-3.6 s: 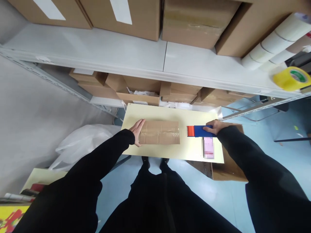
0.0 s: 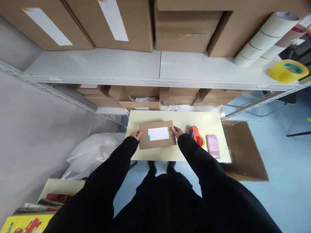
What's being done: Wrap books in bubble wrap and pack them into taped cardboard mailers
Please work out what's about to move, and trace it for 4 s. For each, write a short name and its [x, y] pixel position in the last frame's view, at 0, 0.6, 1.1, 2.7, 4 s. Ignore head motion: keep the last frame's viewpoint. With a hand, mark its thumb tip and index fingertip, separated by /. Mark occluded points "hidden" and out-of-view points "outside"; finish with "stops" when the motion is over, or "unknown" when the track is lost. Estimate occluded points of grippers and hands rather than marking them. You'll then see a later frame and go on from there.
blue and orange tape dispenser: [196, 137] [196, 137] [195, 135] [203, 132] [211, 133]
left hand: [141, 132]/[140, 134] [151, 135]/[152, 127] [168, 122]/[166, 123] unknown
right hand: [172, 129]/[172, 127] [188, 142]/[193, 141] [201, 139]/[202, 142] [206, 126]/[201, 131] [218, 130]/[220, 136]

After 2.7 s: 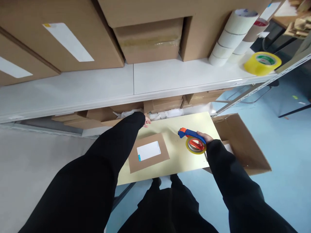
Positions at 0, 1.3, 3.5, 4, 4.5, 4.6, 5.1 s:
blue and orange tape dispenser: [193, 140] [197, 148] [186, 137] [186, 140] [187, 141] [187, 141] [187, 145]
right hand: [196, 132]/[192, 138] [204, 143]/[209, 148] [187, 131]/[183, 135] [188, 134]/[184, 138] [188, 135]/[185, 138] [188, 135]/[185, 138] [189, 138]/[187, 141]

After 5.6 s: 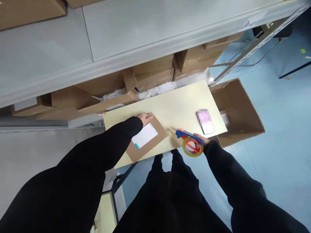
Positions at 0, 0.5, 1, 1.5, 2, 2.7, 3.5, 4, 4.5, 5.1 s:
small taped cardboard mailer with white label: [145, 137] [145, 138] [142, 139] [132, 133] [134, 134] [136, 130] [137, 130] [137, 131] [135, 134] [141, 129]
blue and orange tape dispenser: [191, 142] [179, 149] [178, 142] [162, 121] [174, 142] [170, 143] [168, 123] [182, 134] [185, 140] [167, 126]
left hand: [153, 117]/[152, 114] [150, 119]/[146, 110] [150, 136]/[156, 118] [137, 133]/[132, 109] [136, 131]/[127, 111] [134, 128]/[112, 121] [137, 138]/[140, 111] [140, 137]/[136, 110] [139, 138]/[128, 113] [141, 131]/[120, 119]
right hand: [194, 133]/[188, 137] [184, 141]/[178, 145] [182, 134]/[176, 137] [165, 114]/[160, 119] [177, 133]/[173, 137] [173, 135]/[169, 139] [170, 114]/[170, 119] [184, 125]/[180, 129] [186, 132]/[184, 136] [171, 119]/[166, 122]

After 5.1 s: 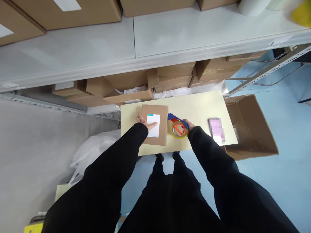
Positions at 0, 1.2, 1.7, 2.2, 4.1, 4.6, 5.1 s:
small taped cardboard mailer with white label: [154, 125] [151, 126] [151, 127] [152, 124] [150, 131] [149, 132] [153, 127]
blue and orange tape dispenser: [178, 126] [194, 140] [189, 145] [184, 150] [194, 120] stops
left hand: [154, 126]/[138, 111] [153, 133]/[158, 112] [152, 133]/[154, 111] [154, 131]/[151, 108] [138, 130]/[137, 129] [132, 123]/[133, 128] [136, 131]/[133, 132]
right hand: [183, 120]/[178, 123] [195, 131]/[192, 136] unknown

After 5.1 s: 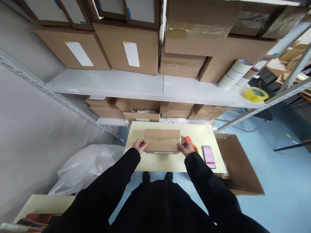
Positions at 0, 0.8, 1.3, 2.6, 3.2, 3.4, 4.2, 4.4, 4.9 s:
small taped cardboard mailer with white label: [162, 141] [158, 148] [161, 149] [250, 170] [238, 171] [225, 172] [225, 172] hidden hidden
left hand: [149, 142]/[144, 143] [147, 150]/[145, 151] [152, 153]/[149, 149] [260, 162]/[260, 155] [252, 167]/[252, 161] [252, 165]/[251, 160] [180, 168]/[174, 162] [163, 186]/[159, 178] outside/[98, 230]
right hand: [179, 144]/[182, 143] [180, 154]/[180, 151] [177, 163]/[179, 150] [303, 210]/[294, 205] [266, 196]/[267, 193] [266, 197]/[268, 195] [242, 173]/[236, 171] [219, 173]/[214, 170] [149, 188]/[148, 184]

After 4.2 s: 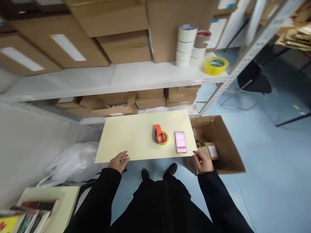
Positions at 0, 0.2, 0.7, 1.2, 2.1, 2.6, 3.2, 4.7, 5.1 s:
blue and orange tape dispenser: [161, 135] [161, 135] [161, 135] [161, 135] [160, 119] [154, 62] [159, 67] hidden hidden
left hand: [129, 158]/[127, 152] [110, 175]/[110, 168] [53, 224]/[57, 214] [72, 189]/[75, 186] [116, 149]/[118, 143] [103, 156]/[106, 149] [105, 154]/[108, 148] [57, 210]/[55, 210] outside
right hand: [194, 156]/[193, 153] [167, 158]/[168, 156] [97, 178]/[100, 174] [121, 152]/[123, 148] [153, 128]/[158, 127] [146, 76]/[152, 71] [149, 74]/[155, 71] [99, 153]/[100, 153] [65, 194]/[66, 189]

